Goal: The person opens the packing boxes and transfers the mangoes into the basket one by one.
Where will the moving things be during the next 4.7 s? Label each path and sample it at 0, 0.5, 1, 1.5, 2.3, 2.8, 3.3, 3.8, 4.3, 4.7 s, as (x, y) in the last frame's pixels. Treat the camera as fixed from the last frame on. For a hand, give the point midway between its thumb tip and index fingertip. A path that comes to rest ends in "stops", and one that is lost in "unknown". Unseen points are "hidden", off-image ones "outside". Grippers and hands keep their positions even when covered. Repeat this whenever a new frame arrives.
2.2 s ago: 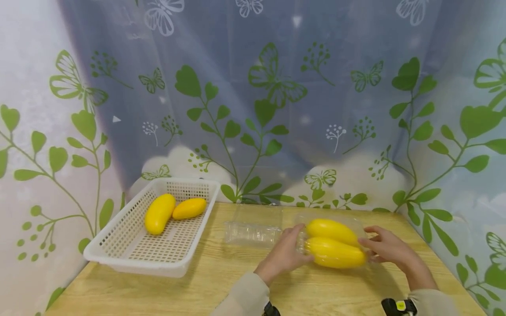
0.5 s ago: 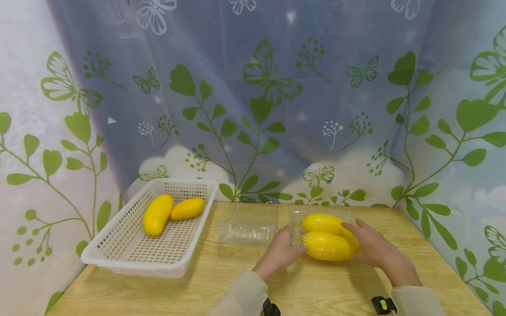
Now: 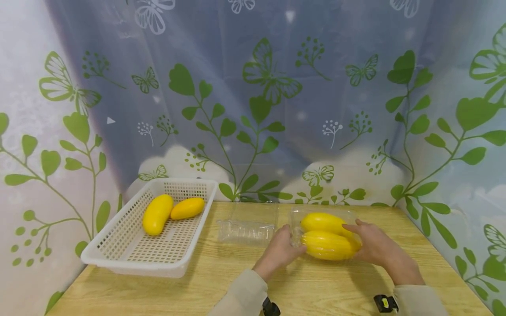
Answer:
yellow mango: (329, 246) (329, 246) (329, 246) (329, 246) (329, 246) (335, 250) (338, 253) stops
right hand: (344, 237) (344, 236) (345, 236) (347, 233) (361, 205) (368, 203) (380, 200) (366, 216) (363, 232) (360, 233)

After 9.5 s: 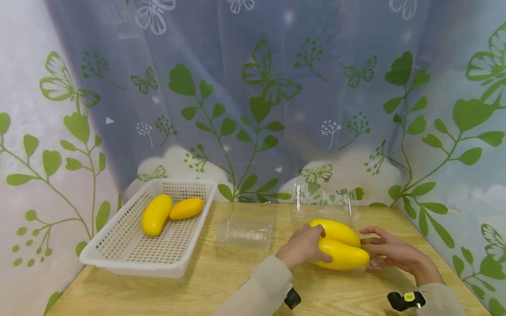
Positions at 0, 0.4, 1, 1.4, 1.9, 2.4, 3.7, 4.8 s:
yellow mango: (338, 255) (338, 254) (339, 254) (340, 254) (340, 254) (338, 253) (332, 245) (317, 242)
left hand: (325, 244) (326, 244) (328, 244) (328, 244) (329, 244) (330, 244) (323, 237) (307, 232)

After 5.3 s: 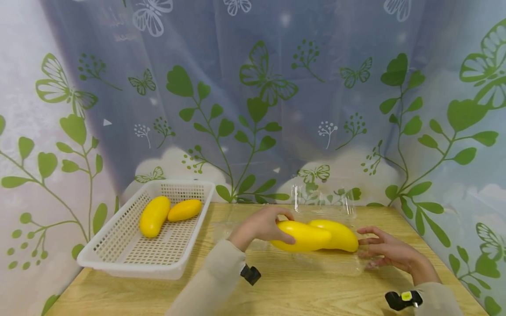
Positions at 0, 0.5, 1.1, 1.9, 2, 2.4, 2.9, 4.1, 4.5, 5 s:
yellow mango: (300, 236) (298, 228) (288, 218) (262, 207) (259, 206) (247, 203) (231, 202) (181, 204) (177, 211) (178, 217)
left hand: (293, 229) (290, 221) (281, 211) (256, 201) (254, 200) (243, 196) (228, 195) (182, 199) (178, 206) (181, 209)

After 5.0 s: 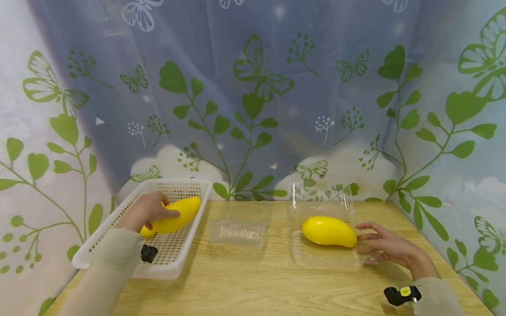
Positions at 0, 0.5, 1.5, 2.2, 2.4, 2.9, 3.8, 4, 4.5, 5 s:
yellow mango: (175, 216) (176, 217) (177, 224) stops
left hand: (177, 208) (178, 210) (180, 217) (180, 215) (179, 214) (181, 218) (178, 214) (178, 214) (188, 208) (215, 197)

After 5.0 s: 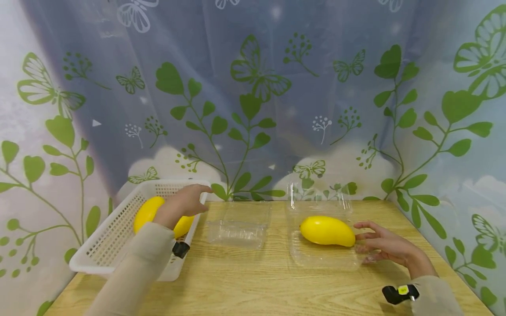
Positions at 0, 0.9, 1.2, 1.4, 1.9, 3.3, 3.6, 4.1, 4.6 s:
left hand: (213, 198) (262, 201) (280, 205) (289, 213) (305, 221) (319, 224) (320, 226) (320, 228) (321, 230)

